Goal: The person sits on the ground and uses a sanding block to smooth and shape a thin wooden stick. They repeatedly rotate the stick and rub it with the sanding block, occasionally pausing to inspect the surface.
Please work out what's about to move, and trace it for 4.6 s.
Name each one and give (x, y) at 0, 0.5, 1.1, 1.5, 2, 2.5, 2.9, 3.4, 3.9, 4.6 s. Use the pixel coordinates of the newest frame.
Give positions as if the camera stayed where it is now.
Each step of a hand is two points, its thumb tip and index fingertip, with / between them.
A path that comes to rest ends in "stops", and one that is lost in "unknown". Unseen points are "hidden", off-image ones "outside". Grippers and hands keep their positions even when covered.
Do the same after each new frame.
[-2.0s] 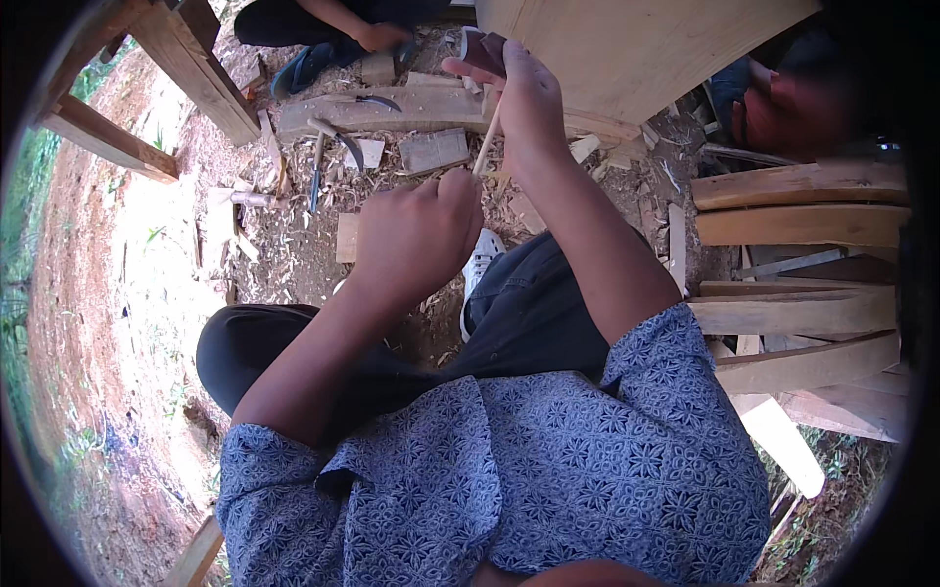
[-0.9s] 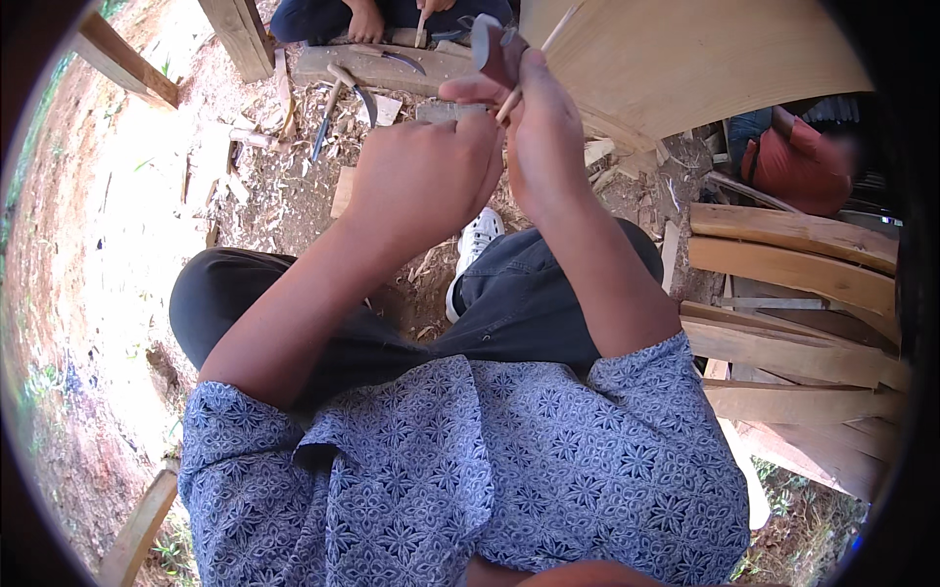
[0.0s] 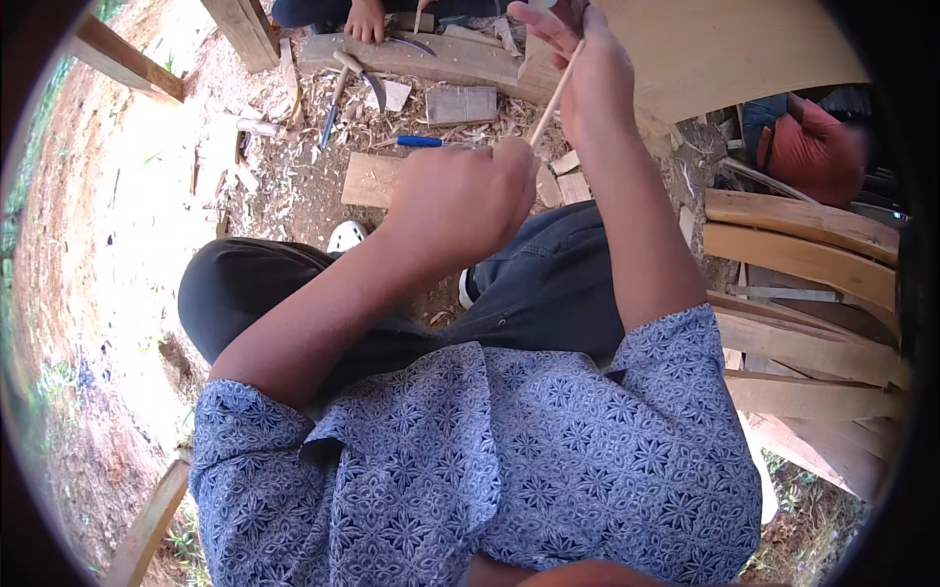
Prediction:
thin wooden stick: (555, 97) (566, 84) (537, 33) (563, 74) (553, 74) (548, 41) (560, 98) (555, 84) (559, 74) (542, 43)
folded reddish-brown sandpaper: (566, 10) (594, 2) (486, 33) (578, 1) (553, 2) (500, 28) outside (557, 0) outside (498, 26)
left hand: (520, 154)/(494, 158) (526, 128)/(511, 184) (510, 100)/(503, 166) (520, 115)/(514, 183) (527, 119)/(521, 186) (519, 120)/(519, 165) (528, 144)/(516, 190) (523, 135)/(510, 181) (525, 143)/(510, 185) (506, 123)/(513, 179)
right hand: (591, 7)/outside outside outside (592, 8)/outside (602, 2)/outside (557, 15)/(493, 20) outside (574, 8)/outside (565, 11)/outside (545, 22)/(489, 24)

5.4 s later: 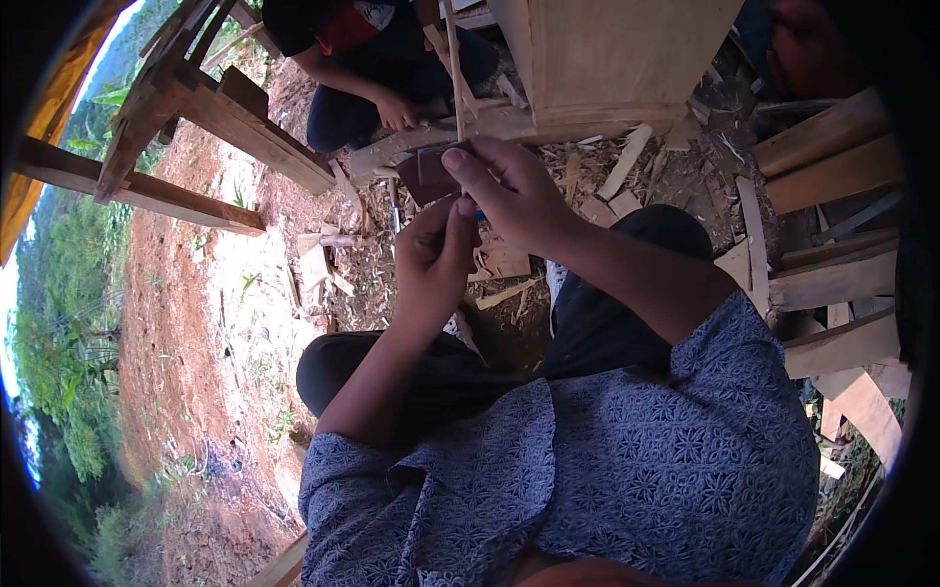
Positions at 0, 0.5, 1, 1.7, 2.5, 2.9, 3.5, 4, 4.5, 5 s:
thin wooden stick: (461, 117) (448, 120) (452, 120) (472, 118) (445, 122) (471, 134) (513, 135) (512, 137) (503, 145) (505, 138)
folded reddish-brown sandpaper: (432, 172) (421, 183) (420, 183) (428, 160) (422, 178) (437, 141) (530, 39) (522, 41) (506, 57) (511, 66)
left hand: (467, 206)/(482, 213) (465, 215)/(472, 213) (464, 214)/(483, 218) (457, 202)/(457, 207) (450, 201)/(481, 225) (460, 205)/(484, 233) (479, 211)/(487, 224) (481, 211)/(491, 224) (483, 211)/(491, 217) (474, 211)/(474, 204)
right hand: (450, 158)/(441, 169) (443, 170)/(435, 173) (444, 171)/(437, 184) (446, 156)/(439, 167) (455, 139)/(427, 141) (473, 116)/(439, 124) (541, 44)/(503, 52) (547, 41)/(504, 45) (548, 44)/(506, 48) (547, 55)/(511, 62)

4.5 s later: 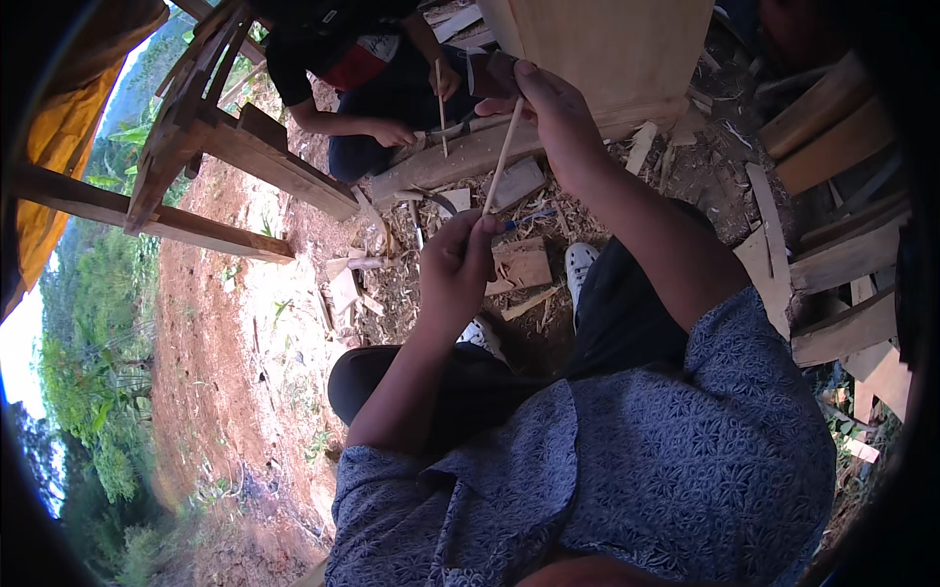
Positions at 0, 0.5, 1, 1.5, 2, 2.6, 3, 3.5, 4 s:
thin wooden stick: (502, 157) (502, 150) (501, 158) (490, 142) (489, 133) (512, 149) (508, 148) (490, 140) (511, 147)
folded reddish-brown sandpaper: (493, 75) (499, 83) (504, 73) (465, 156) (464, 133) (513, 79) (492, 104) (463, 143) (527, 48)
left hand: (490, 219)/(499, 224) (481, 219)/(482, 214) (473, 226)/(474, 219) (476, 221)/(474, 207) (475, 214)/(477, 208) (483, 217)/(493, 213) (481, 215)/(492, 216) (475, 216)/(481, 218) (478, 221)/(487, 222)
right hand: (529, 58)/(494, 67) (529, 69)/(500, 79) (523, 72)/(495, 81) (494, 119)/(468, 130) (496, 110)/(469, 114) (526, 85)/(499, 83) (514, 107)/(482, 114) (499, 112)/(469, 121) (531, 61)/(503, 64)

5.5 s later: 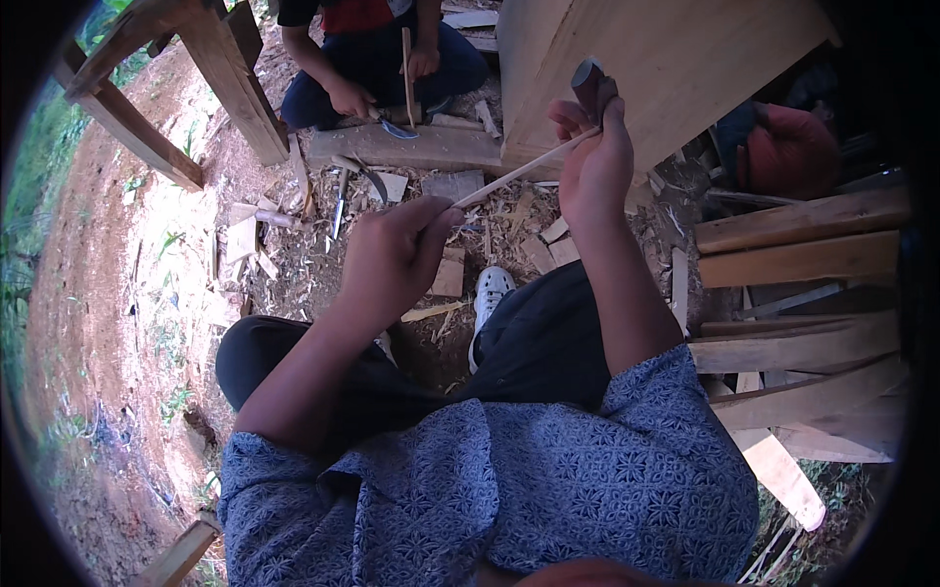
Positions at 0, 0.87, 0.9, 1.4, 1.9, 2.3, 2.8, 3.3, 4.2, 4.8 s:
thin wooden stick: (524, 169) (515, 160) (514, 160) (505, 158) (515, 153) (503, 156) (508, 148) (512, 157) (520, 170) (515, 169)
folded reddish-brown sandpaper: (593, 90) (570, 79) (569, 79) (507, 112) (528, 96) (496, 114) (506, 101) (505, 116) (585, 85) (563, 84)
left hand: (448, 216)/(448, 212) (450, 220)/(450, 219) (450, 219)/(450, 218) (449, 214)/(454, 239) (458, 209)/(466, 230) (454, 215)/(464, 229) (454, 214)/(461, 231) (468, 220)/(475, 234) (471, 225)/(476, 245) (475, 219)/(480, 249)
right hand: (622, 100)/(583, 84) (605, 93)/(567, 77) (604, 92)/(566, 76) (539, 121)/(500, 107) (561, 108)/(519, 98) (527, 123)/(481, 121) (548, 110)/(501, 97) (541, 121)/(500, 109) (594, 98)/(567, 80) (586, 100)/(558, 78)

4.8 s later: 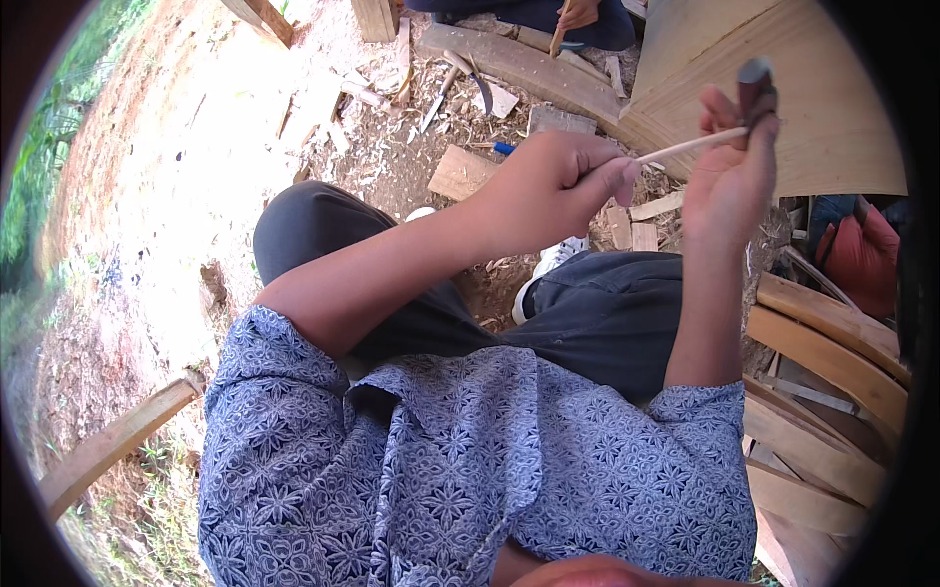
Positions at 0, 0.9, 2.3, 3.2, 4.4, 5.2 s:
thin wooden stick: (693, 144) (693, 124) (698, 157) (702, 119) (704, 121) (544, 132)
folded reddish-brown sandpaper: (756, 91) (663, 96) (772, 103) (680, 84) (684, 90) (509, 157)
left hand: (634, 172)/(621, 204) (634, 162)/(619, 188) (637, 192)/(628, 195) (639, 166)/(627, 170) (638, 164)/(627, 171) (556, 42)/(560, 55)
right hand: (774, 119)/(750, 82) (725, 122)/(694, 84) (789, 127)/(763, 91) (721, 115)/(678, 66) (716, 121)/(680, 73) (536, 147)/(524, 160)

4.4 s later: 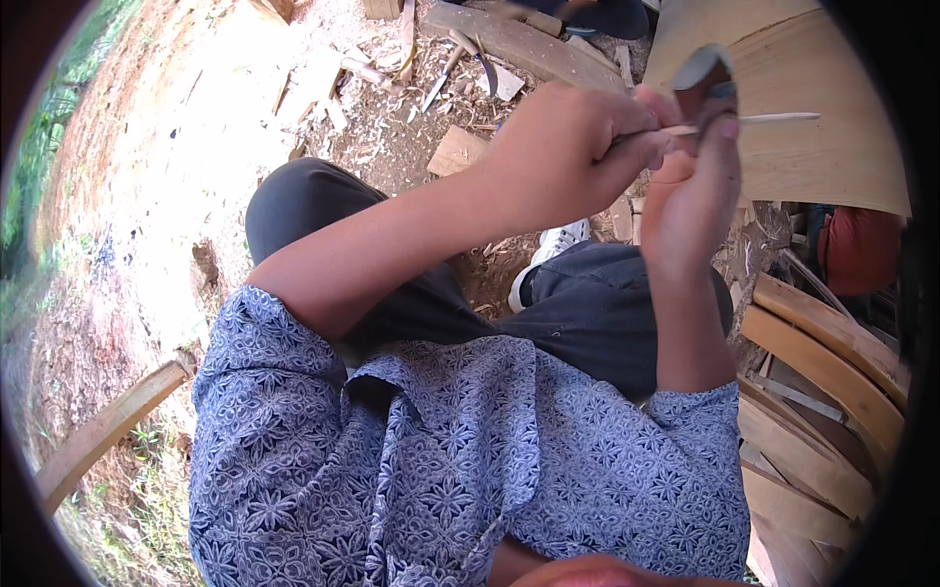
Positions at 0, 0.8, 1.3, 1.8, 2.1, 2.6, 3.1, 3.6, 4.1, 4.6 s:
thin wooden stick: (726, 123) (556, 120) (557, 154) (556, 137) (552, 146) (499, 76) (529, 90) (554, 88) (517, 66) (549, 79)
folded reddish-brown sandpaper: (705, 88) (516, 144) (528, 135) (512, 138) (518, 134) (476, 176) (496, 157) (519, 139) (497, 166) (545, 125)
left hand: (654, 161)/(641, 167) (575, 27)/(576, 40) (584, 72)/(581, 87) (587, 34)/(590, 57) (582, 47)/(584, 72) outside (544, 6)/(556, 27) outside/(580, 21) outside/(545, 5) outside/(594, 17)
right hand: (737, 124)/(701, 70) (545, 135)/(531, 148) (553, 125)/(530, 127) (540, 135)/(522, 149) (541, 129)/(524, 135) (502, 176)/(490, 175) (523, 150)/(509, 161) (546, 134)/(529, 139) (533, 146)/(520, 149) (572, 125)/(546, 129)

